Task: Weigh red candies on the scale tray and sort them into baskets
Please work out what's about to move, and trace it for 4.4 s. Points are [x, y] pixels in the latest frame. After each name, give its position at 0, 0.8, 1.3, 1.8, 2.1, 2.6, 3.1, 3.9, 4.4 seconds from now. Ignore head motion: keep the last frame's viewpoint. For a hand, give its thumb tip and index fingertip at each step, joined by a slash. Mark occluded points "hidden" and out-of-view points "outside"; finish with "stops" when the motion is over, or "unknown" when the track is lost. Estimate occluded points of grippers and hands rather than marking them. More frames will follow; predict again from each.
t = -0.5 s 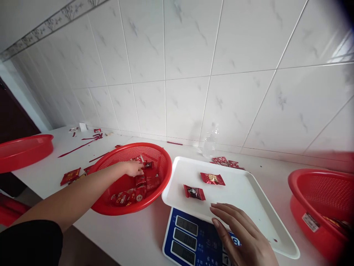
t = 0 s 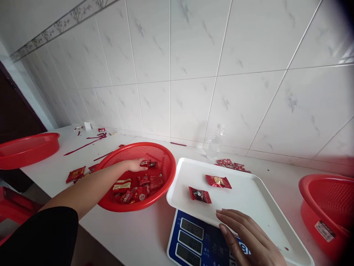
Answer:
red candy with gold picture: [218, 181] [218, 181] [218, 181] [218, 181] [224, 178] [231, 182] [228, 184] [232, 188] [229, 187]
red candy with white label: hidden hidden hidden [242, 205] [246, 211] [235, 213] [226, 215] [218, 211] [216, 211]
red candy with white pattern: hidden hidden [156, 153] [206, 174] hidden hidden hidden hidden [205, 191]
right hand: [223, 229]/[216, 217] [224, 231]/[215, 218] [228, 225]/[218, 217] [240, 217]/[229, 211] [250, 208]/[243, 201] [259, 209]/[245, 203] [253, 209]/[242, 198] [223, 221]/[220, 197] [223, 214]/[222, 196]

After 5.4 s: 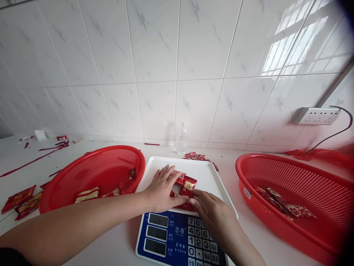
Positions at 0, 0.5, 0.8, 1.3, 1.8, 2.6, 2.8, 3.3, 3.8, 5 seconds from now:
red perforated plastic basket: [95, 180] [95, 180] [95, 180] [95, 180] [85, 201] [74, 200] stops
left hand: [191, 200]/[183, 173] [184, 195]/[177, 172] [174, 180]/[168, 160] [105, 207]/[109, 199] [124, 193]/[125, 189] [122, 189]/[123, 186] [119, 218]/[128, 190] [118, 181]/[118, 175] [120, 210]/[120, 214] [107, 226]/[113, 225]
right hand: [191, 196]/[188, 195] [193, 195]/[191, 185] [193, 195]/[190, 187] [194, 201]/[190, 193] [194, 203]/[191, 195] [194, 203]/[189, 196] stops

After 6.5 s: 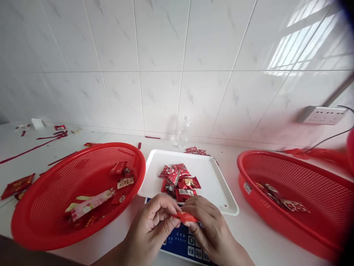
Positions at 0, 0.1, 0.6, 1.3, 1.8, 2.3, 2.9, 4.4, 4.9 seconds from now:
red candy with white label: [186, 194] [186, 194] [189, 193] hidden hidden hidden [191, 197] [193, 188] [190, 190]
small orange-red candy: [186, 217] [191, 204] [168, 193] [164, 185] [171, 180] [174, 180] hidden [178, 174] [178, 174]
left hand: [178, 212]/[174, 216] [174, 200]/[173, 203] [164, 196]/[169, 194] [162, 197]/[167, 193] [171, 202]/[172, 187] [171, 203]/[173, 189] [170, 202]/[170, 190] [169, 203]/[174, 187] [169, 203]/[175, 188]
right hand: [188, 221]/[177, 212] [192, 206]/[181, 200] [188, 191]/[183, 185] [183, 187]/[174, 183] [182, 194]/[176, 181] [181, 188]/[175, 182] [164, 177]/[167, 171] [193, 194]/[188, 172] [192, 184]/[184, 181]

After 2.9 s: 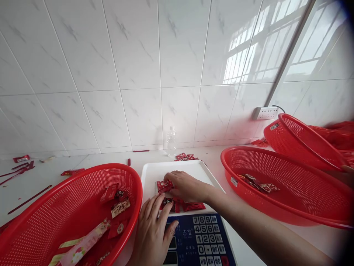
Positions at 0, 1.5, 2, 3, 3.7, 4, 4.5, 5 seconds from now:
red candy with white label: [193, 206] [192, 197] [190, 198] [189, 201] [190, 201] [190, 201] [190, 201] [188, 197]
right hand: [163, 192]/[164, 185] [193, 202]/[184, 181] [191, 192]/[182, 191] [192, 204]/[186, 203] [181, 185]/[176, 186] [181, 187]/[174, 181] [190, 206]/[183, 185] [193, 199]/[184, 195]

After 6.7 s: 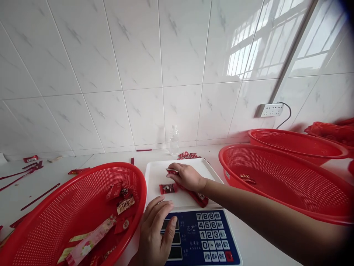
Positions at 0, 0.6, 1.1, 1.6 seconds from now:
red candy with white pattern: [173, 172] [248, 160] [260, 174] [260, 174]
red candy with pale lettering: [183, 176] [183, 176] [171, 180] hidden
left hand: [170, 216]/[174, 206] [171, 221]/[175, 210] [170, 220]/[174, 210] [170, 221]/[176, 213]
right hand: [166, 175]/[167, 170] [238, 157]/[241, 158] [174, 209]/[165, 184] [164, 189]/[163, 182]

